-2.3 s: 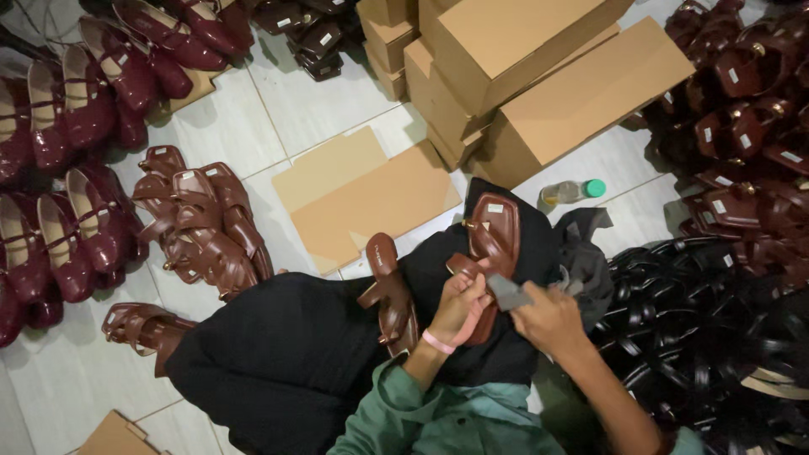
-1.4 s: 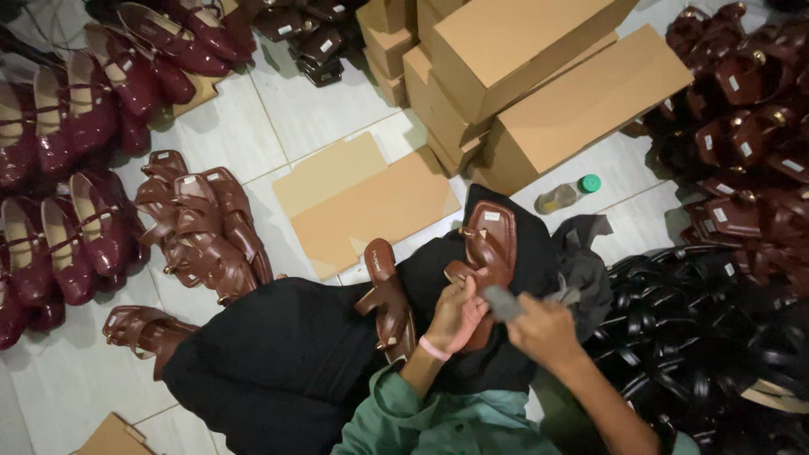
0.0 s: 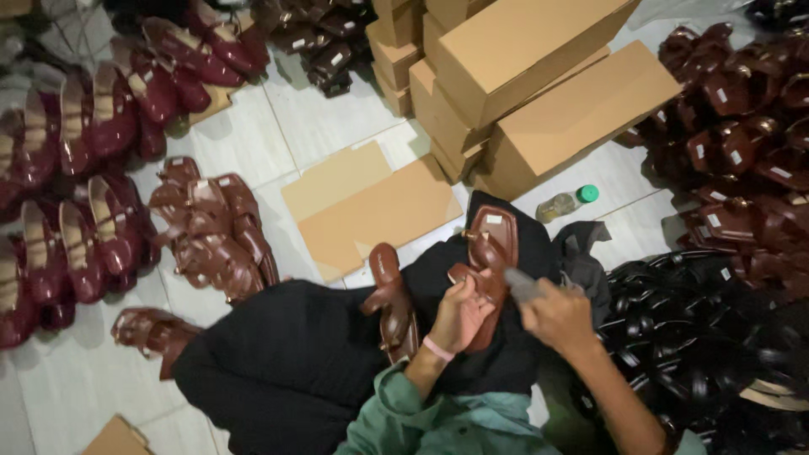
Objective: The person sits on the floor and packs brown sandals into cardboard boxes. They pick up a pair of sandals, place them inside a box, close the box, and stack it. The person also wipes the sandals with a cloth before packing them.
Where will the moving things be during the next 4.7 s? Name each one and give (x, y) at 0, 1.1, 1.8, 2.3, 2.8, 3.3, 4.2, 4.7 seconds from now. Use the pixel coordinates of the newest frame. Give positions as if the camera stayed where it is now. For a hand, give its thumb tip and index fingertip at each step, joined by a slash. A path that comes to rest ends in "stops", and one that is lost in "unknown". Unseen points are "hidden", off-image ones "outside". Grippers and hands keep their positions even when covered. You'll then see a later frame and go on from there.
brown sandal with gold buckle: (487, 270) (498, 276) (493, 275) (498, 277) (519, 295) (533, 291) (486, 266) (477, 246)
gray wiping cloth: (561, 277) (565, 289) (565, 296) (566, 288) (571, 319) (568, 309) (551, 269) (555, 295)
left hand: (465, 281)/(484, 276) (465, 281)/(500, 271) (440, 265)/(496, 253) (436, 266)/(494, 258) (564, 390)/(541, 279) (559, 367)/(565, 302) (472, 293)/(480, 275) (461, 282)/(462, 254)
right hand: (518, 314)/(528, 320) (526, 323)/(530, 312) (519, 327)/(531, 330) (517, 323)/(534, 329) (552, 355)/(557, 338) (509, 336)/(532, 321) (509, 286)/(538, 295) (521, 317)/(534, 320)

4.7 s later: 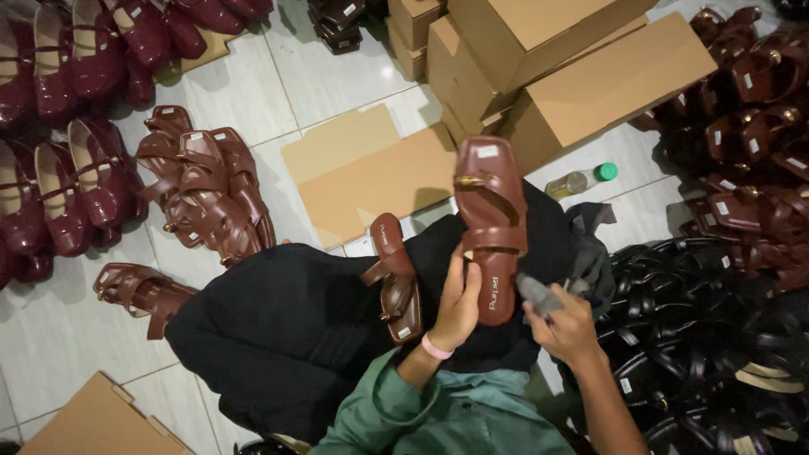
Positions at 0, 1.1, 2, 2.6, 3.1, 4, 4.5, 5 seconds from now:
brown sandal with gold buckle: (492, 229) (499, 279) (519, 300) (525, 302) (503, 289) (501, 282) (498, 274) (499, 272)
gray wiping cloth: (566, 283) (588, 264) (579, 263) (598, 259) (578, 277) (598, 250) (596, 231) (563, 264)
left hand: (473, 265)/(473, 236) (479, 306)/(479, 272) (490, 323)/(498, 287) (486, 325)/(496, 289) (478, 312)/(479, 284) (474, 305)/(457, 260) (513, 307)/(503, 275) (513, 309)/(504, 277)
right hand: (528, 303)/(542, 307) (577, 287)/(581, 291) (569, 289)/(578, 288) (598, 275)/(604, 292) (552, 308)/(556, 299) (588, 260)/(592, 262) (574, 234)/(588, 241) (532, 293)/(534, 281)

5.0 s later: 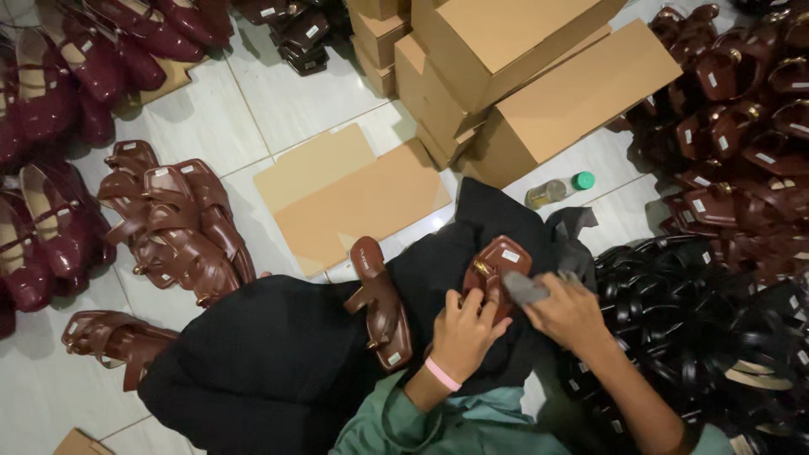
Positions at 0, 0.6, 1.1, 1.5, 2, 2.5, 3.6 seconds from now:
brown sandal with gold buckle: (379, 302) (379, 302) (379, 302) (379, 302) (379, 302) (387, 308) (406, 276)
gray wiping cloth: (552, 273) (560, 263) (556, 265) (566, 259) (562, 284) (593, 194) (600, 238)
small clear bottle with green cap: (559, 190) (559, 190) (559, 190) (559, 190) (559, 190) (559, 190) (670, 183)
left hand: (506, 323)/(495, 291) (509, 322)/(499, 291) (508, 323)/(499, 293) (509, 320)/(497, 294) (503, 343)/(496, 292) (374, 283)/(387, 264) (395, 287)/(398, 262)
right hand: (523, 304)/(525, 292) (535, 297)/(543, 292) (523, 296)/(528, 289) (537, 295)/(545, 289) (533, 321)/(537, 312) (572, 187)/(599, 185) (690, 190)/(676, 183)

